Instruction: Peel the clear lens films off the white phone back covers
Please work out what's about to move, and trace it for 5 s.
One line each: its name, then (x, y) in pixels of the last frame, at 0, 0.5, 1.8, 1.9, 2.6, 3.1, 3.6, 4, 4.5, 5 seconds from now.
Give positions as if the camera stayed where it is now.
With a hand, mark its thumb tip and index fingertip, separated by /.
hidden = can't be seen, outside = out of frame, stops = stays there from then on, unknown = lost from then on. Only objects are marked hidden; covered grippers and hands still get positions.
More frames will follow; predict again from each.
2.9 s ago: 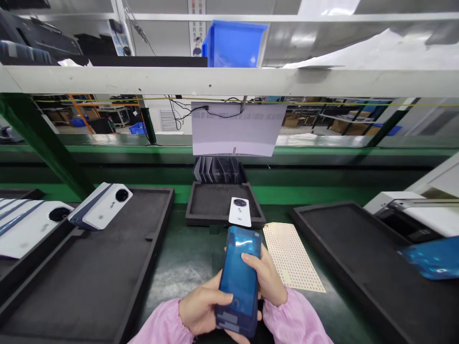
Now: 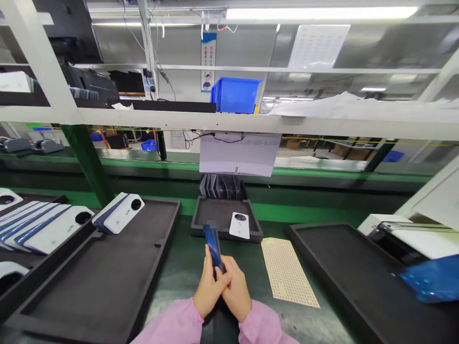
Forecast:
stack of white phone back covers: (214, 248) (211, 265) (211, 266) (211, 266) (219, 269) (220, 271) (221, 271) (215, 266) (217, 263) (217, 262)
white phone back cover: hidden (211, 264) (212, 261) (213, 261) (220, 265) (221, 265) (225, 260) (231, 257) (273, 219) (255, 246)
clear lens film: hidden (218, 241) (228, 298) (242, 281) (227, 243) (227, 244) (231, 242) (237, 240) (289, 217) hidden
left hand: (226, 270)/(214, 247) (204, 276)/(229, 274) (206, 278)/(228, 280) (207, 278)/(232, 282) (216, 279)/(242, 291) (217, 282)/(244, 293) (221, 288)/(245, 289) (224, 280)/(238, 275) (221, 273)/(230, 265) (220, 274)/(231, 263)
right hand: (219, 270)/(214, 258) (227, 238)/(225, 231) (236, 282)/(232, 289) (242, 270)/(236, 278) (238, 234)/(234, 238) (236, 237)/(232, 241) (230, 246)/(226, 228) (238, 237)/(233, 229) (286, 217)/(289, 212) unknown

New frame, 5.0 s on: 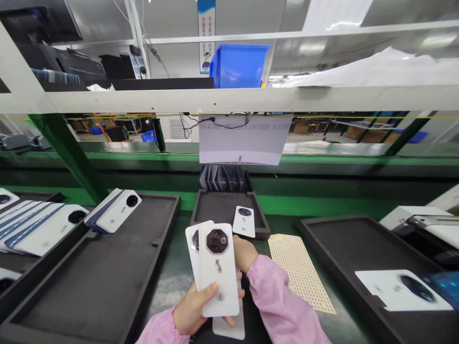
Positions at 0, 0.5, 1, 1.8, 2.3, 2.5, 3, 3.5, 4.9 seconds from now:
stack of white phone back covers: (216, 269) (226, 276) (218, 271) (225, 276) (225, 277) (225, 277) (211, 267) (216, 270) (219, 274)
white phone back cover: (261, 265) (225, 327) stops
white phone back cover: (219, 269) (229, 278) (220, 271) (226, 277) (227, 279) (228, 278) (276, 232) hidden (218, 328)
white phone back cover: hidden hidden hidden hidden hidden hidden (210, 270) (215, 271) (220, 276)
clear lens film: (217, 241) (233, 253) outside (233, 250) (232, 251) (231, 249) (294, 220) hidden hidden
clear lens film: hidden hidden hidden hidden hidden hidden (209, 239) (216, 241) (252, 266)
left hand: (219, 284)/(232, 269) (230, 297)/(241, 286) (223, 284)/(235, 279) (227, 291)/(238, 281) (229, 294)/(240, 284) (229, 293)/(239, 280) (217, 281)/(229, 274) (220, 282)/(230, 270) (225, 286)/(236, 279)

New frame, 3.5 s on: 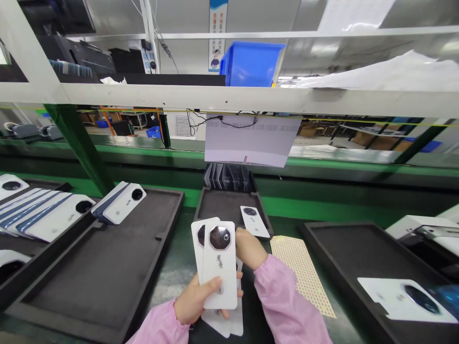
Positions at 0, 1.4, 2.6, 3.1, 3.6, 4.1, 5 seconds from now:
stack of white phone back covers: (218, 265) (221, 269) (226, 272) (207, 258) (213, 261) (228, 273) (221, 272)
white phone back cover: (220, 265) (224, 270) (230, 273) (244, 263) (231, 327) stops
clear lens film: (220, 237) (259, 262) (235, 246) (247, 239) (232, 266) hidden hidden
clear lens film: hidden hidden hidden (200, 230) (209, 234) (232, 252) (250, 277)
left hand: (223, 277)/(232, 266) (227, 281)/(238, 275) (231, 290)/(240, 278) (214, 268)/(227, 267) (222, 274)/(232, 272) (235, 292)/(243, 296) (228, 290)/(239, 286)

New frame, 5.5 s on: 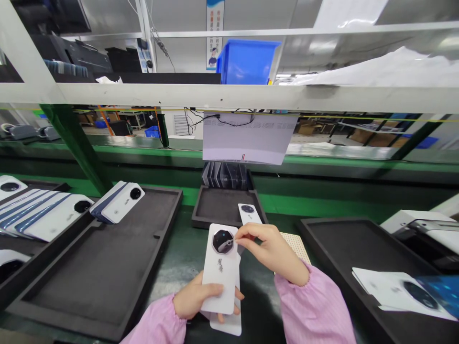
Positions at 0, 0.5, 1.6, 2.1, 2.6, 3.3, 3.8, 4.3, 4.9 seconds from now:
stack of white phone back covers: (220, 269) (223, 272) (230, 268) (227, 267) (231, 269) (230, 270) (232, 292) (225, 296) (221, 307)
clear lens film: (231, 245) (227, 246) (236, 242) (240, 243) (237, 244) (236, 245) (239, 262) (231, 262) hidden
left hand: (227, 286)/(238, 288) (229, 291)/(239, 292) (228, 277)/(232, 272) (226, 274)/(228, 266) (228, 279)/(230, 274) (227, 278)/(230, 272) (208, 291)/(201, 262) (223, 338)/(214, 284) (202, 311)/(212, 292)
right hand: (239, 240)/(236, 245) (234, 238)/(231, 243) (241, 229)/(239, 234) (247, 236)/(248, 242) (247, 235)/(245, 241) (240, 237)/(237, 237) (237, 255)/(233, 252) (222, 259)/(226, 254) (231, 295)/(235, 280)

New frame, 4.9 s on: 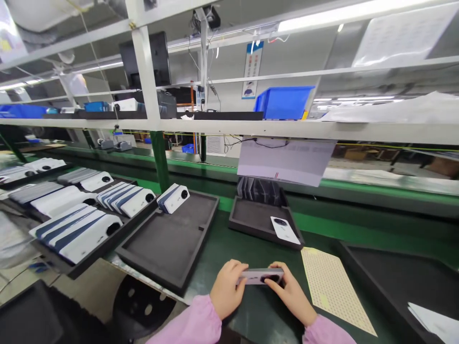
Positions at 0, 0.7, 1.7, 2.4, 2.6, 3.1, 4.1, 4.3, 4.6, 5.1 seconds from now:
stack of white phone back covers: (260, 276) (238, 246) (183, 195) (181, 196) (181, 195) (175, 194) stops
white phone back cover: (285, 229) (285, 229) (285, 229) (285, 229) (285, 229) (282, 220) (315, 224) (328, 195) (300, 184) (288, 177)
left hand: (243, 277)/(251, 266) (219, 236)/(215, 223) (193, 194)/(192, 194) (185, 196)/(183, 190) (185, 194)/(183, 189) (200, 192)/(195, 181) (291, 221)/(309, 238) (304, 241)/(316, 252) (302, 240)/(310, 245) (298, 231)/(316, 238)
right hand: (266, 277)/(270, 268) (254, 254)/(256, 252) (225, 267)/(217, 260) (225, 269)/(218, 265) (224, 267)/(218, 262) (284, 233)/(280, 224) (338, 236)/(336, 238) (330, 209)/(330, 210) (302, 190)/(301, 190) (287, 184)/(289, 183)

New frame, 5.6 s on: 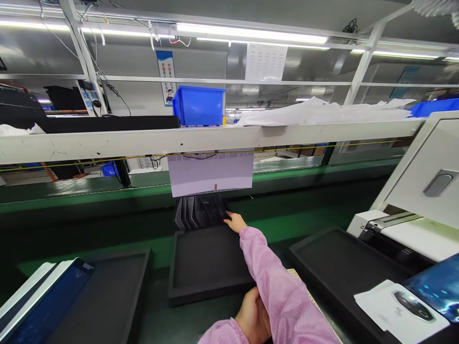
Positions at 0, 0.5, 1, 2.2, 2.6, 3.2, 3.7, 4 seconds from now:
stack of white phone back covers: (402, 312) (402, 312) (383, 291) (370, 285) (371, 284) (287, 331) (210, 332) (232, 331)
left hand: (264, 284)/(284, 281) (268, 285)/(277, 282) (276, 284)/(277, 277) (270, 290)/(268, 278) (273, 291)/(270, 278) outside/(300, 304) outside/(222, 311) outside/(229, 329)
right hand: (223, 216)/(224, 212) (225, 218)/(226, 214) (406, 278)/(405, 276) (396, 265)/(397, 263) (403, 265)/(401, 264) outside (351, 307)/(348, 295) (318, 335)/(313, 295)

